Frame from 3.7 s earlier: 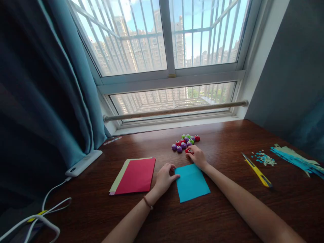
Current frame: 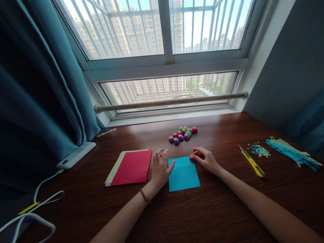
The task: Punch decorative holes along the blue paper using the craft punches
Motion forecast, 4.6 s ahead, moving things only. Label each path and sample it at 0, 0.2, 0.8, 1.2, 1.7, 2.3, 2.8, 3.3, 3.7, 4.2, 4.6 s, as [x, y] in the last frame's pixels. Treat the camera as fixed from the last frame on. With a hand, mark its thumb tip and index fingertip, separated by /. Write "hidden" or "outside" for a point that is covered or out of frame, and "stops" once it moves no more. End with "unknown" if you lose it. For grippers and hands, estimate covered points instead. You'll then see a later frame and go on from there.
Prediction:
red craft punch: [192, 157] [193, 158] [193, 159] [193, 159] [193, 158] [194, 158] [193, 156] [195, 151] [197, 148] [222, 129] [223, 129]
left hand: [173, 160]/[169, 150] [187, 166]/[188, 153] [192, 165]/[194, 158] [190, 161]/[195, 158] [190, 162]/[193, 160] [190, 163]/[193, 153] [184, 177]/[183, 162] stops
right hand: [194, 156]/[192, 151] [198, 150]/[195, 148] [193, 160]/[189, 155] [194, 159]/[190, 155] [193, 160]/[191, 156] [195, 159]/[191, 149] [194, 158]/[192, 155] [196, 153]/[194, 151] [199, 148]/[197, 146] [218, 128]/[221, 128] [220, 129]/[225, 126]

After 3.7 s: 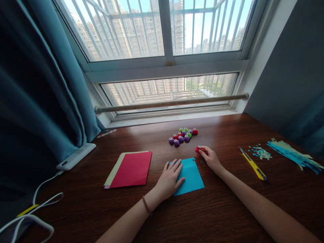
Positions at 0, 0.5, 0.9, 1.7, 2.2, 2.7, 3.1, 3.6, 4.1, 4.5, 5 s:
blue square paper sheet: [187, 176] [187, 176] [187, 176] [187, 176] [186, 191] stops
red craft punch: [197, 150] [222, 130] stops
left hand: [185, 179]/[184, 164] [184, 178]/[184, 165] [184, 179]/[184, 165] [183, 178]/[182, 162] [186, 174]/[187, 180] [187, 176]/[185, 179] [189, 181]/[185, 184] [189, 179]/[185, 183] [189, 179]/[185, 183] [189, 179]/[185, 183] [191, 181]/[189, 181]
right hand: [199, 150]/[197, 148] [219, 129]/[221, 130] [220, 130]/[225, 128] [195, 161]/[193, 161] [191, 177]/[185, 175] [187, 175]/[185, 173] [188, 175]/[187, 173] [194, 163]/[193, 161] [193, 165]/[192, 162] [195, 163]/[193, 159] [206, 148]/[205, 147]

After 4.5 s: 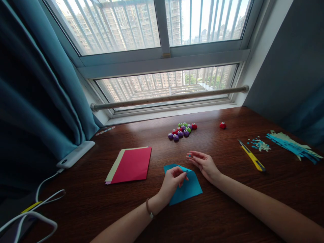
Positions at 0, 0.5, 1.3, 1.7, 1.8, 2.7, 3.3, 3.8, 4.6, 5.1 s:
blue square paper sheet: [185, 185] [185, 183] [179, 174] [180, 178] [180, 179] [181, 179] stops
purple craft punch: [186, 133] [186, 133] [186, 133] [186, 133] [186, 133] [186, 133] [186, 133] [185, 133] [196, 156] [194, 161]
left hand: [189, 173]/[185, 176] [190, 174]/[188, 174] [191, 184]/[192, 181] [180, 171]/[186, 162] [180, 171]/[186, 162] [178, 172]/[187, 163] [184, 176]/[187, 162] [179, 169]/[172, 164] [176, 162]/[174, 164] [176, 161]/[174, 163]
right hand: [194, 157]/[192, 153] [205, 142]/[204, 141] [191, 156]/[190, 157] [193, 156]/[191, 158] [192, 156]/[191, 157] [257, 128]/[257, 129] [203, 143]/[200, 141] [185, 136]/[188, 132] [197, 160]/[199, 155] [195, 166]/[196, 161]

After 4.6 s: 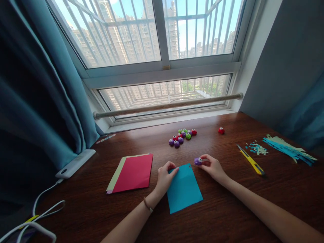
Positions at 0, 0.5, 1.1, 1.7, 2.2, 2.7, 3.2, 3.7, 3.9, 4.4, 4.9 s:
purple craft punch: [198, 161] [196, 166] [195, 168] [195, 168] [195, 168] [195, 168] [193, 173] [193, 173] [193, 174] [192, 175] [193, 172]
left hand: [178, 168]/[176, 170] [179, 167]/[176, 169] [178, 167]/[176, 169] [179, 167]/[176, 169] [178, 167]/[176, 168] [178, 167]/[176, 169] [180, 169]/[177, 171] [181, 171]/[178, 171] [181, 171]/[179, 170] [189, 182]/[192, 168] [187, 181]/[196, 172]
right hand: [198, 165]/[200, 160] [197, 171]/[197, 166] [197, 171]/[197, 167] [197, 172]/[196, 168] [197, 172]/[197, 166] [197, 172]/[197, 166] [195, 176]/[193, 172] [195, 177]/[193, 172] [195, 177]/[193, 172] [195, 181]/[190, 171] [199, 181]/[195, 178]

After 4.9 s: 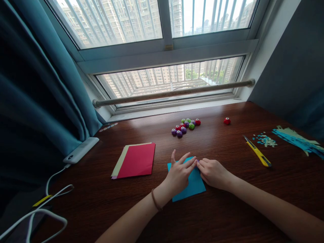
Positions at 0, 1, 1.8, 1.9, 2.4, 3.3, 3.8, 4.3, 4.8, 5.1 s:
purple craft punch: [197, 163] [198, 158] [216, 127] stops
left hand: [189, 171]/[199, 162] [188, 170]/[191, 155] stops
right hand: [202, 170]/[197, 167] [202, 161]/[196, 151] [215, 128]/[217, 126] [215, 128]/[217, 124] [197, 162]/[196, 162] [198, 161]/[198, 163] [236, 134]/[236, 135] [274, 127]/[272, 127] [208, 132]/[207, 132] [194, 127]/[193, 124]

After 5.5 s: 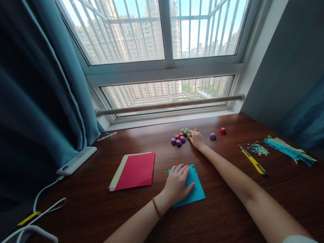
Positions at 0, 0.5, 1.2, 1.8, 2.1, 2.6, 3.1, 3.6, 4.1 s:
green craft punch: [190, 136] [197, 162] [199, 167] [199, 170] [197, 170] [197, 172] [197, 173] hidden hidden
left hand: [194, 184]/[192, 168] [194, 184]/[191, 166] [194, 183]/[190, 165] [194, 182]/[190, 165] [194, 182]/[190, 166] [195, 182]/[190, 166] [197, 184]/[196, 166] [194, 181]/[200, 169] [195, 182]/[199, 170]
right hand: [190, 137]/[189, 135] [200, 164]/[198, 158] [201, 171]/[200, 161] [200, 174]/[198, 162] [201, 174]/[197, 163] [200, 175]/[196, 164] [198, 180]/[194, 168] [201, 177]/[195, 170] [201, 177]/[195, 170]

